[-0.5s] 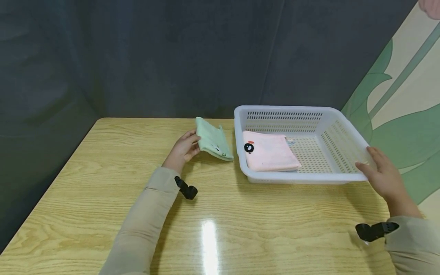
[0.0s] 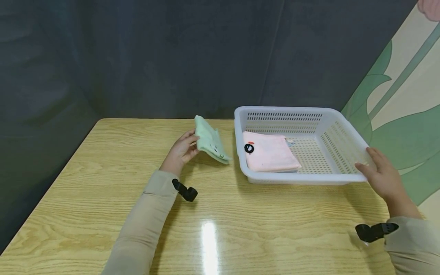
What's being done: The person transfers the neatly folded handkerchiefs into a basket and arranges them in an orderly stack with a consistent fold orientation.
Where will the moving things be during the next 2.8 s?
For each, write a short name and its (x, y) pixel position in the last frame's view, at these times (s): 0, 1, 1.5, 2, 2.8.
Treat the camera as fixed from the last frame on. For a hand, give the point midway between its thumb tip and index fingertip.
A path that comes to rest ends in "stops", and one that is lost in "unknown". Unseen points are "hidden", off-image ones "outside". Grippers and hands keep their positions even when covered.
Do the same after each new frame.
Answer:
folded light green handkerchief: (210, 140) (207, 132) (211, 128) (217, 124) (235, 122)
left hand: (204, 132) (202, 122) (205, 116) (210, 113) (227, 112)

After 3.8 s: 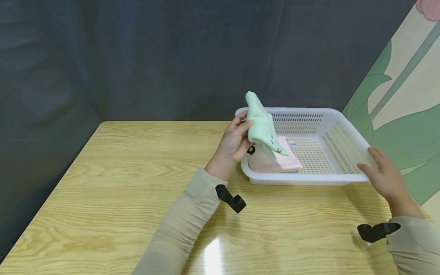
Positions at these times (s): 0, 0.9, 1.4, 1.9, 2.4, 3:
folded light green handkerchief: (263, 128) (283, 129) (284, 134) (278, 143) (273, 146) (271, 149)
left hand: (258, 115) (279, 118) (282, 123) (275, 131) (266, 137) (257, 141)

